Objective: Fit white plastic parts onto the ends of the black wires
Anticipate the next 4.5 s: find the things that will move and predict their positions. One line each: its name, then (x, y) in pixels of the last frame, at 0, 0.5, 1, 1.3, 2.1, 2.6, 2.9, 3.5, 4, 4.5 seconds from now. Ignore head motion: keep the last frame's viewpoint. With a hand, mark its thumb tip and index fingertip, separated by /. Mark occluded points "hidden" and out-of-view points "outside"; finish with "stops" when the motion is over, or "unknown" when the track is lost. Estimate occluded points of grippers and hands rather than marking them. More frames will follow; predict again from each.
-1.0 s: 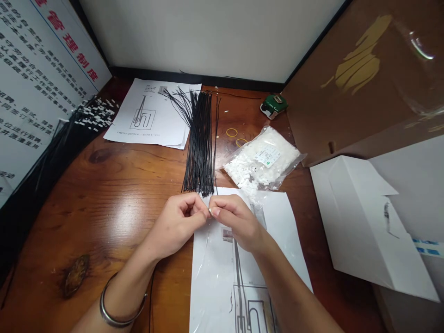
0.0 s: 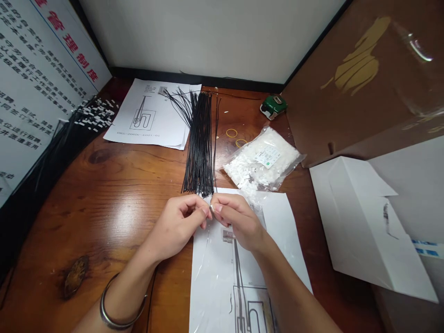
thin black wire: (154, 276) (153, 276) (152, 277) (153, 278) (154, 275) (154, 275) (158, 271) (163, 271) (138, 284) (23, 188)
small white plastic connector: (211, 208) (211, 207) (211, 207) (210, 206) (211, 203) (210, 202) (211, 195) (215, 188) (195, 212) (60, 111)
left hand: (209, 210)/(208, 223) (209, 210)/(210, 223) (210, 211)/(209, 223) (210, 208)/(208, 220) (210, 203)/(206, 218) (211, 203)/(206, 218) (208, 194)/(209, 205) (211, 197)/(213, 201) (195, 213)/(197, 217) (62, 131)/(56, 130)
right hand: (214, 205)/(222, 222) (213, 206)/(220, 222) (212, 207)/(219, 223) (213, 206)/(218, 221) (214, 204)/(224, 220) (211, 202)/(222, 220) (211, 196)/(213, 193) (218, 191)/(214, 189) (244, 177)/(240, 170) (221, 192)/(217, 194)

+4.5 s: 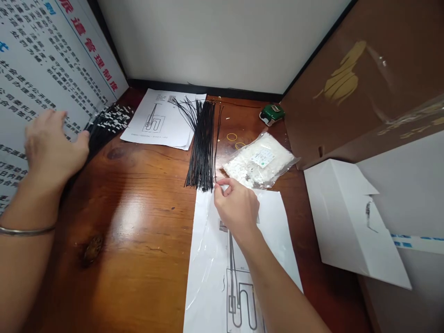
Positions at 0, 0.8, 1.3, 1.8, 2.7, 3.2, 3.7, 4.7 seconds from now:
thin black wire: hidden (208, 168) (220, 190) (222, 185) (237, 194) (242, 193) (212, 202) (205, 220)
left hand: (94, 129)/(89, 129) (206, 186)/(203, 196) (219, 224)/(199, 238) (221, 215)/(207, 238) (222, 218)/(230, 220) (219, 213)/(232, 213) (218, 201)/(215, 222) (217, 200)/(216, 218)
right hand: (220, 187)/(216, 189) (205, 197)/(207, 203) (219, 178)/(215, 169) (227, 176)/(225, 172) (259, 168)/(260, 161) (268, 169)/(270, 162) (214, 186)/(211, 181) (219, 180)/(219, 179)

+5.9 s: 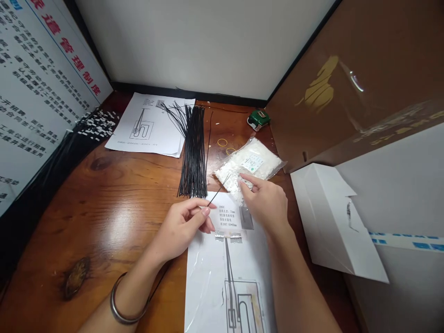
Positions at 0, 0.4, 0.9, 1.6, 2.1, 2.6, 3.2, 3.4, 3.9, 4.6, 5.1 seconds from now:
thin black wire: (171, 261) (172, 265) (170, 264) (171, 263) (163, 264) stops
small white plastic connector: hidden (245, 175) (247, 174) (209, 187) (202, 191) stops
left hand: (211, 209)/(214, 215) (209, 206)/(208, 219) (206, 201)/(205, 212) (206, 198)/(204, 209) (203, 198)/(201, 200) (201, 196)/(201, 203) (200, 196)/(200, 199) (200, 196)/(199, 201) (199, 197)/(200, 200) (199, 195)/(197, 198) (201, 197)/(201, 198)
right hand: (241, 182)/(240, 177) (249, 176)/(246, 176) (249, 175)/(248, 176) (208, 190)/(207, 189) (204, 193)/(203, 190) (202, 193)/(201, 193) (198, 197)/(198, 193) (201, 194)/(199, 192) (203, 191)/(198, 190) (203, 188)/(201, 189) (201, 192)/(199, 194)

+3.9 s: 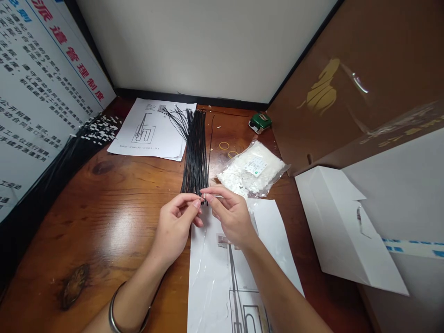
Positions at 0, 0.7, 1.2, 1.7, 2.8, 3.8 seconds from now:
right hand: (205, 195)/(200, 194) (205, 193)/(203, 194) (203, 196)/(201, 198) (202, 200)/(200, 198) (203, 201)/(203, 202) (205, 201)/(204, 202)

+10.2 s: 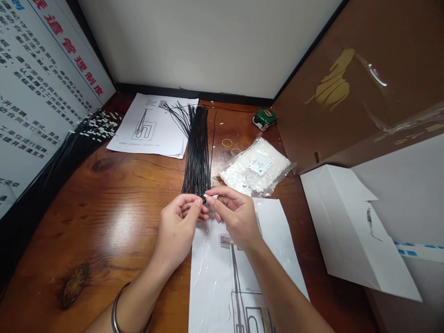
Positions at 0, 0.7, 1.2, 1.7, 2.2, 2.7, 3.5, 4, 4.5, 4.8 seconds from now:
thin black wire: (164, 276) (166, 274) (172, 285) (34, 202) hidden hidden hidden hidden hidden hidden
small white plastic connector: (205, 196) (205, 197) (226, 181) (71, 109) hidden hidden hidden hidden hidden hidden
thin black wire: hidden hidden hidden hidden hidden (200, 172) (203, 200) (197, 190) (195, 211) (195, 209)
left hand: (205, 198)/(204, 204) (207, 200)/(205, 205) (210, 222)/(213, 216) (61, 143)/(63, 150) (193, 195)/(199, 191) (196, 190)/(194, 195) (196, 240)/(194, 256) (187, 216)/(187, 224) (194, 260)/(185, 274) (199, 224)/(186, 242)
right hand: (207, 198)/(205, 196) (205, 198)/(206, 199) (230, 184)/(228, 183) (212, 197)/(208, 193) (206, 201)/(203, 195) (210, 198)/(205, 200) (212, 196)/(209, 196) (214, 213)/(201, 189) (211, 198)/(207, 187) (211, 204)/(204, 188)

